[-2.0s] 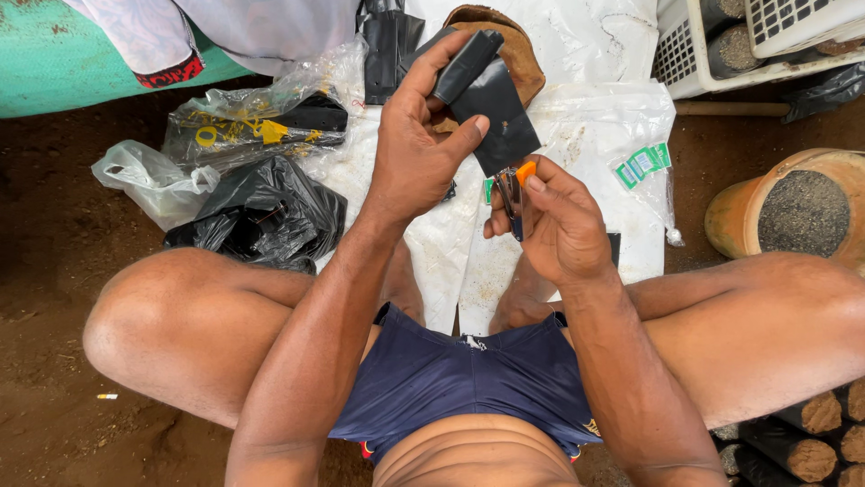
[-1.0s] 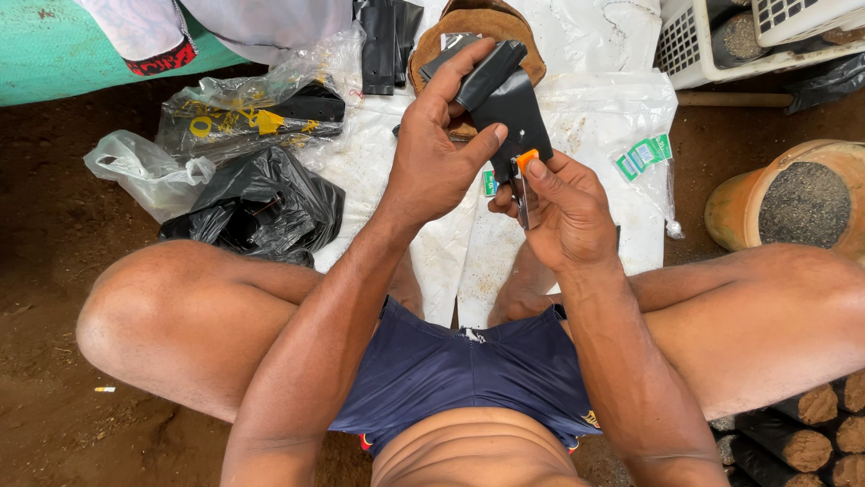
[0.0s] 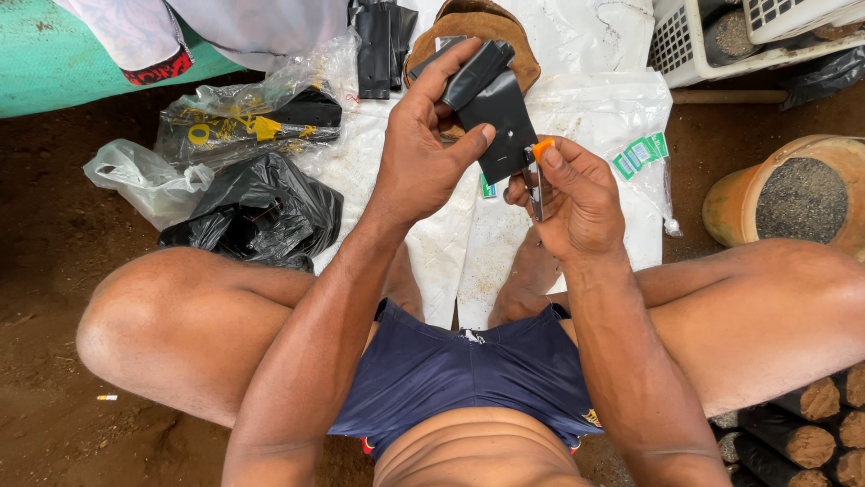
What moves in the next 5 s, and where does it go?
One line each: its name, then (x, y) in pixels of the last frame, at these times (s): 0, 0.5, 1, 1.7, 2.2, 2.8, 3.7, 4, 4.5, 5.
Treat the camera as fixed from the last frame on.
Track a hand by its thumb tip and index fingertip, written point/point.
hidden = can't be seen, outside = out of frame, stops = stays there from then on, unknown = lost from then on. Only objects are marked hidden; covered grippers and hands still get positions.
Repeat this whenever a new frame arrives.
small metal stapler with orange tips: (538, 173) (538, 172) (609, 159) (580, 162) (593, 157) (599, 160) (544, 164) (519, 182) stops
stack of small black plastic bags: (491, 108) (498, 112) (501, 112) (520, 124) (516, 108) (517, 115) (484, 81) (488, 97) (497, 110) (503, 117)
left hand: (493, 131)/(473, 44) (498, 137)/(480, 50) (499, 145)/(506, 90) (519, 132)/(500, 41) (488, 106)/(513, 73) (499, 110)/(507, 65) (483, 114)/(460, 29) (491, 124)/(471, 46) (499, 138)/(484, 64) (503, 144)/(489, 73)
right hand: (554, 150)/(527, 147) (555, 149)/(531, 145) (570, 153)/(564, 121) (542, 146)/(545, 147) (554, 142)/(556, 128) (551, 133)/(556, 125) (573, 154)/(530, 141) (540, 169)/(510, 166) stops

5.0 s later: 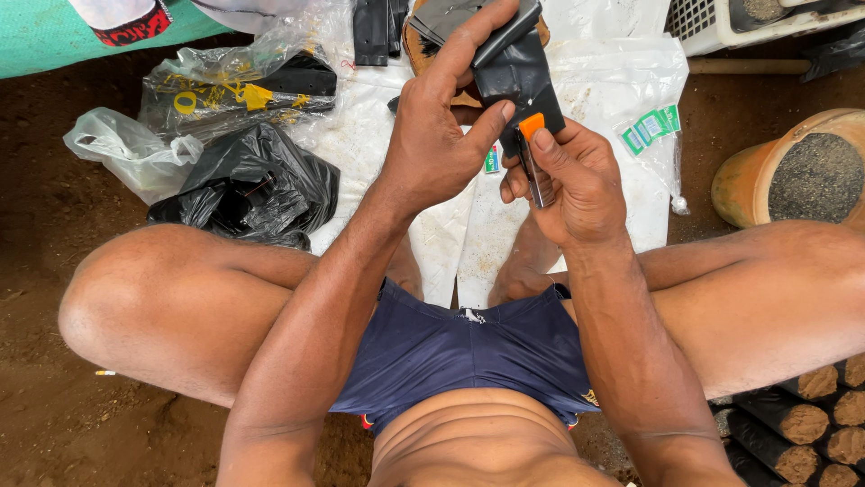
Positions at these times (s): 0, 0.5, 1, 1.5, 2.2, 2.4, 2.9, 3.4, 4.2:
small metal stapler with orange tips: (531, 154) (547, 147) (550, 143) (618, 123) (597, 142) (614, 131) (615, 135) (620, 123) (524, 157)
left hand: (513, 106)/(500, 21) (511, 101)/(496, 10) (510, 104)/(499, 12) (488, 120)/(514, 23) (508, 83)/outside (503, 78)/(532, 43) (480, 58)/(497, 14) (514, 85)/(505, 6) (503, 91)/(486, 4)
right hand: (546, 132)/(519, 129) (565, 126)/(533, 127) (568, 118)/(538, 121) (572, 119)/(574, 115) (545, 133)/(545, 100) (577, 125)/(565, 74) (554, 119)/(559, 120) (566, 112)/(564, 122) (543, 135)/(510, 123)

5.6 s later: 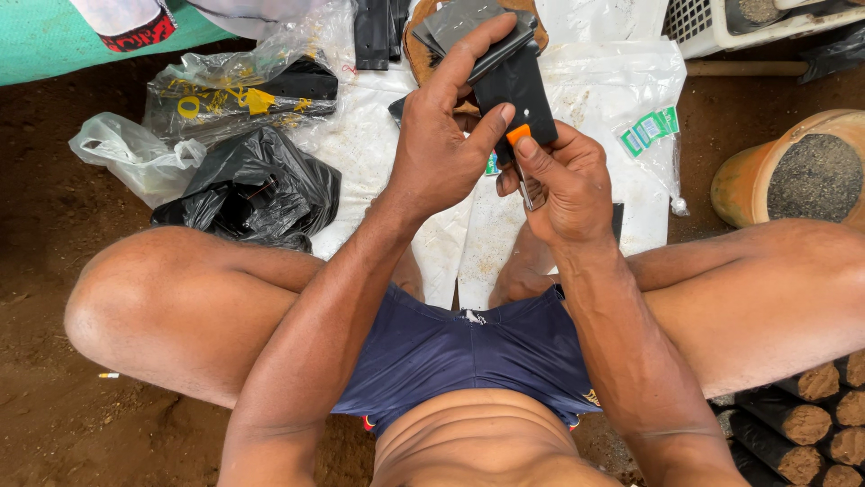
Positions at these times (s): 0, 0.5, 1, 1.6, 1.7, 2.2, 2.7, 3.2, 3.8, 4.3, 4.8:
small metal stapler with orange tips: (523, 160) (545, 151) (550, 144) (632, 143) (623, 126) (593, 132) (588, 133) (587, 138) (516, 163) (516, 165) (525, 163)
stack of small black plastic bags: (507, 78) (500, 84) (503, 81) (517, 60) (515, 61) (509, 82) (520, 96) (501, 73) (494, 77) (502, 85) (507, 85)
left hand: (514, 111)/(503, 36) (506, 107)/(497, 26) (510, 109)/(498, 27) (512, 92)/(521, 110) (509, 90)/(521, 108) (512, 98)/(526, 46) (486, 73)/(512, 41) (495, 86)/(484, 1) (490, 88)/(478, 18) (498, 101)/(495, 21) (504, 103)/(498, 23)
right hand: (527, 140)/(509, 136) (563, 125)/(532, 126) (570, 123)/(541, 126) (577, 125)/(581, 80) (578, 114)/(581, 74) (555, 109)/(546, 103) (528, 125)/(543, 122) (535, 137)/(537, 140) (535, 142)/(502, 132) (529, 142)/(504, 137) (541, 143)/(514, 135)

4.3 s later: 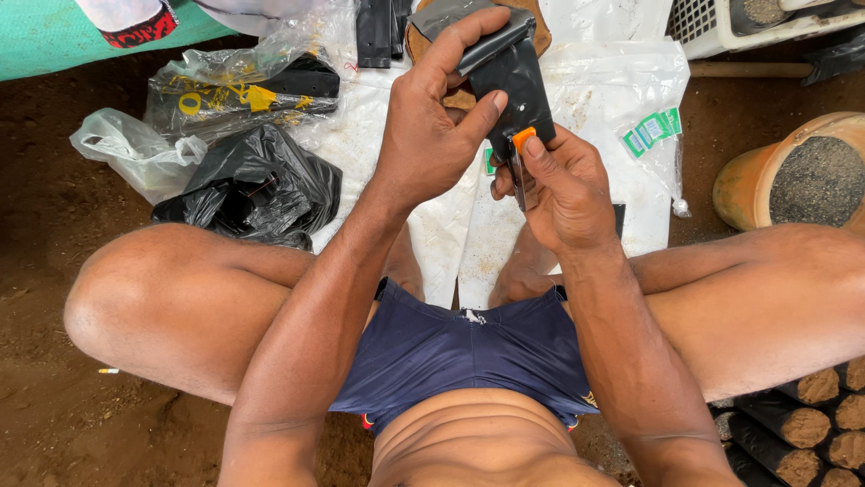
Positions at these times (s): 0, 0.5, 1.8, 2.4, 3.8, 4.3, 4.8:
small metal stapler with orange tips: (520, 162) (530, 161) (612, 124) (660, 128) (576, 113) (439, 22) (431, 124)
stack of small black plastic bags: (507, 81) (512, 81) (541, 89) (550, 135) (509, 106) (397, 31) (398, 112)
left hand: (503, 97)/(500, 16) (509, 99)/(504, 18) (524, 151)/(556, 144) (515, 136)/(530, 126) (504, 77)/(512, 88) outside outside
right hand: (533, 139)/(508, 134) (546, 140)/(518, 132) (637, 76)/(584, 89) (682, 112)/(600, 92) (540, 92)/(540, 82) (374, 2)/outside (385, 109)/(419, 107)

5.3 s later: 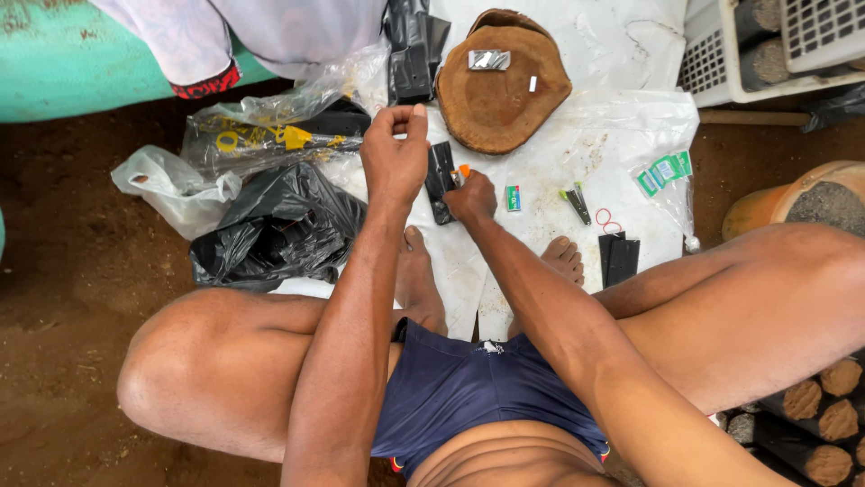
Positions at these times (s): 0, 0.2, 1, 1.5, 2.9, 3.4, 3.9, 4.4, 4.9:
small metal stapler with orange tips: (459, 176) (470, 185) (593, 173) (568, 195) hidden hidden hidden (716, 279) (715, 142)
stack of small black plastic bags: (441, 179) (443, 194) (520, 148) (506, 159) (505, 97) (500, 101) (577, 137) (622, 158) (610, 123)
flat bundle of black plastic bags: (443, 198) (446, 211) (537, 175) (522, 179) (522, 117) (511, 126) (599, 177) hidden hidden
left hand: (431, 81)/(424, 93) (443, 103)/(425, 113) (521, 112)/(491, 85) (501, 125)/(455, 100) (476, 46)/(461, 23) (461, 62)/(450, 20) (532, 112)/(559, 56) (597, 109)/(613, 52) (631, 52)/(629, 40)
right hand: (435, 188)/(457, 171) (430, 199)/(449, 189) (534, 180)/(543, 169) (521, 216)/(536, 187) outside unknown

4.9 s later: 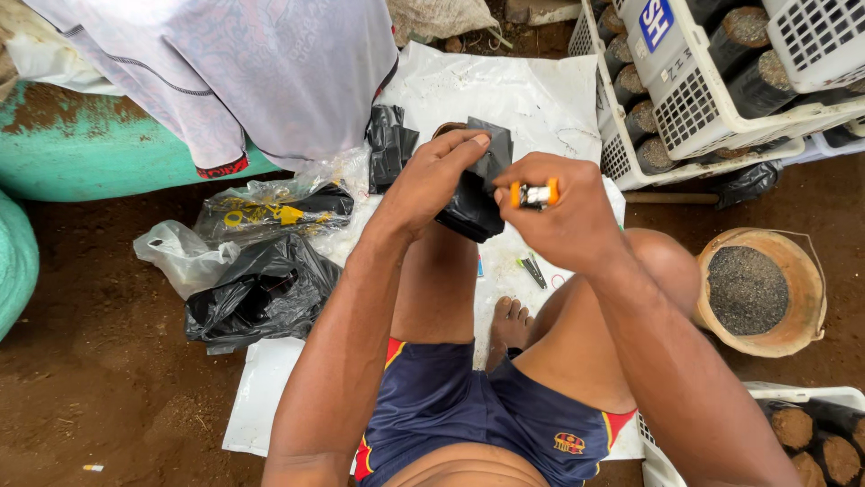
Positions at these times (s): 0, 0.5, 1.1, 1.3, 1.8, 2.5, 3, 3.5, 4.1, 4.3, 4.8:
small metal stapler with orange tips: (534, 195) (527, 195) (507, 195) (501, 195) (503, 200) (497, 210) (502, 209) (501, 209) (496, 223) (498, 225) (490, 233)
stack of small black plastic bags: (476, 187) (461, 195) (456, 214) (457, 208) (455, 214) (458, 216) (459, 217) (462, 218) stops
left hand: (481, 144)/(490, 138) (472, 229)/(466, 153) (458, 222)/(434, 188) (477, 229)/(441, 209) (453, 214)/(451, 217) (450, 218)/(452, 225) (454, 220)/(451, 225) (454, 223)/(446, 225) (457, 227)/(449, 218) (455, 242)/(446, 211) (451, 249)/(447, 210)
right hand: (499, 199)/(497, 189) (487, 208)/(484, 196) (469, 209)/(480, 208) (461, 207)/(474, 211) (467, 214)/(468, 211) (466, 233)/(470, 225) (468, 223)/(467, 220) (469, 222)/(470, 221) (467, 239)/(471, 238) (467, 241)/(475, 242) (465, 246)/(470, 246)

